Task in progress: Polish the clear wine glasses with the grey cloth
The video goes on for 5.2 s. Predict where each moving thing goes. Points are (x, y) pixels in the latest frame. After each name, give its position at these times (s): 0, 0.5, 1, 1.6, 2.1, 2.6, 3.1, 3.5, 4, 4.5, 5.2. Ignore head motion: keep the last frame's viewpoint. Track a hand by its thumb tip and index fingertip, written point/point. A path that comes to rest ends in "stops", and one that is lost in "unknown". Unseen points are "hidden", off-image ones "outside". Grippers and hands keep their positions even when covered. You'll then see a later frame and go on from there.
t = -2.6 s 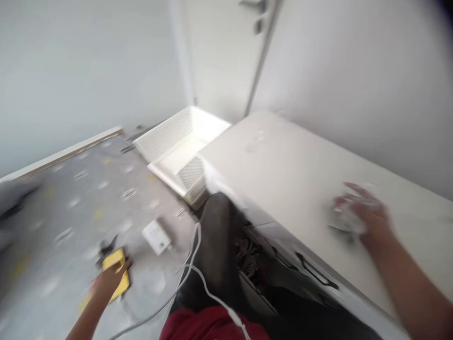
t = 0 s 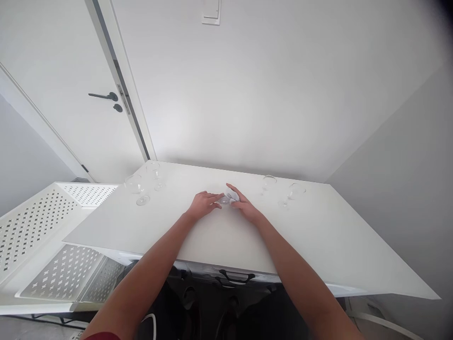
grey cloth: (230, 198) (228, 198) (231, 197) (239, 190) (230, 191) (222, 184) (233, 200) (223, 196) (221, 207) stops
clear wine glass: (224, 200) (222, 200) (223, 200) (224, 193) (224, 196) (217, 191) (229, 199) (221, 190) (216, 193) (213, 191) (212, 189)
left hand: (221, 204)/(224, 196) (220, 203)/(221, 196) (220, 201)/(220, 194) (218, 199)/(216, 192) (221, 195)/(221, 207) (217, 199)/(212, 208) (224, 203)/(219, 210) (221, 195)/(221, 193) (215, 190)/(220, 185) (211, 189)/(216, 183) (209, 187)/(216, 182)
right hand: (232, 202)/(229, 185) (232, 202)/(226, 188) (232, 196)/(229, 191) (244, 188)/(241, 178) (236, 192)/(226, 180) (220, 203)/(213, 200) (240, 188)/(233, 190) (232, 191)/(226, 182) (221, 200)/(220, 203) stops

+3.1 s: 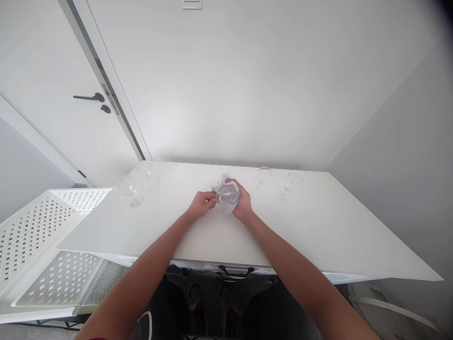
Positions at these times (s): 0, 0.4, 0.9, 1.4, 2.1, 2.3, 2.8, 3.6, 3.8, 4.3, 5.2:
grey cloth: (227, 195) (217, 192) (216, 203) (214, 202) (214, 204) (220, 193) (220, 196) (221, 194) (222, 196) (228, 199) (214, 206)
clear wine glass: (224, 195) (214, 186) (210, 189) (207, 187) (205, 185) (206, 182) (200, 180) (206, 182) (210, 185) (208, 181) (214, 188)
left hand: (219, 199)/(214, 207) (215, 191)/(215, 189) (207, 187)/(214, 181) (203, 185)/(209, 179) (201, 184)/(209, 178) (204, 184)/(207, 176) (200, 184)/(197, 172) (206, 189)/(202, 174) (210, 191)/(206, 175) (206, 187)/(200, 170) (215, 190)/(213, 176)
right hand: (234, 183)/(227, 185) (225, 186)/(219, 177) (215, 196)/(214, 199) (213, 194)/(214, 200) (214, 195)/(213, 200) (219, 192)/(218, 191) (222, 188)/(219, 193) (229, 186)/(230, 189) (226, 185)/(227, 183) (227, 186)/(226, 191) (213, 208)/(206, 199)

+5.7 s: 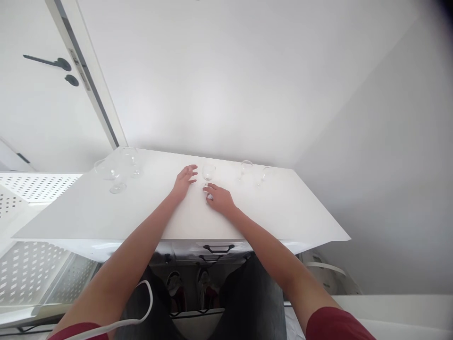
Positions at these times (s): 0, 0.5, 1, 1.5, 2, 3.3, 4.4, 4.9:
grey cloth: (210, 196) (265, 206) (262, 201) (257, 194) (255, 194) (205, 180) (197, 181) (200, 177)
clear wine glass: (208, 176) (267, 181) (265, 178) (258, 174) (257, 172) (260, 176) stops
left hand: (193, 169)/(196, 166) (194, 171)/(194, 176) (193, 171)/(194, 176) (193, 172)/(194, 176) (193, 171)/(194, 176) (201, 173)/(200, 174) (192, 166)/(186, 162) (185, 165)/(181, 159)
right hand: (210, 197)/(203, 189) (263, 208)/(258, 199) (262, 202)/(257, 192) (256, 195)/(251, 186) (255, 195)/(251, 187) (214, 162)/(208, 159) (209, 177)/(207, 168) (214, 173)/(211, 167)

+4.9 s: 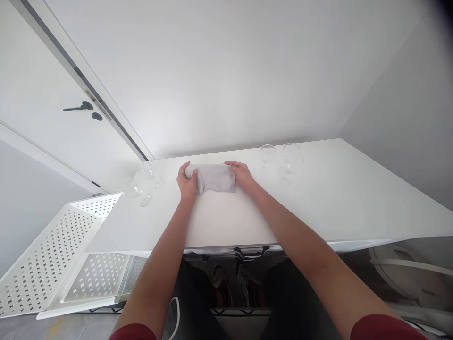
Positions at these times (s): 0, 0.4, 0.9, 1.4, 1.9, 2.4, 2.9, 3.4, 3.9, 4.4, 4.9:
grey cloth: (214, 178) (214, 176) (216, 181) (213, 186) (213, 185) (214, 177) (213, 175) (215, 178) (220, 180) (229, 167) (227, 166)
clear wine glass: (138, 193) (138, 193) (138, 193) (133, 196) (164, 186) (199, 175) (199, 176) (201, 177) (203, 178) (215, 167) (220, 172)
left hand: (196, 170)/(191, 164) (193, 169)/(195, 173) (178, 179)/(177, 184) (123, 202)/(128, 202) (162, 188)/(161, 182) (209, 180)/(206, 171) (208, 180)/(204, 171) (209, 180)/(204, 172) (211, 182)/(207, 173) (202, 181)/(203, 184) (215, 184)/(216, 187)
right hand: (229, 170)/(225, 164) (227, 167)/(228, 170) (224, 171)/(221, 172) (222, 173)/(221, 172) (221, 171)/(221, 172) (213, 184)/(215, 163) (215, 183)/(214, 160) (217, 173)/(215, 160) (220, 170)/(216, 162) (225, 168)/(228, 160) (226, 166)/(227, 158)

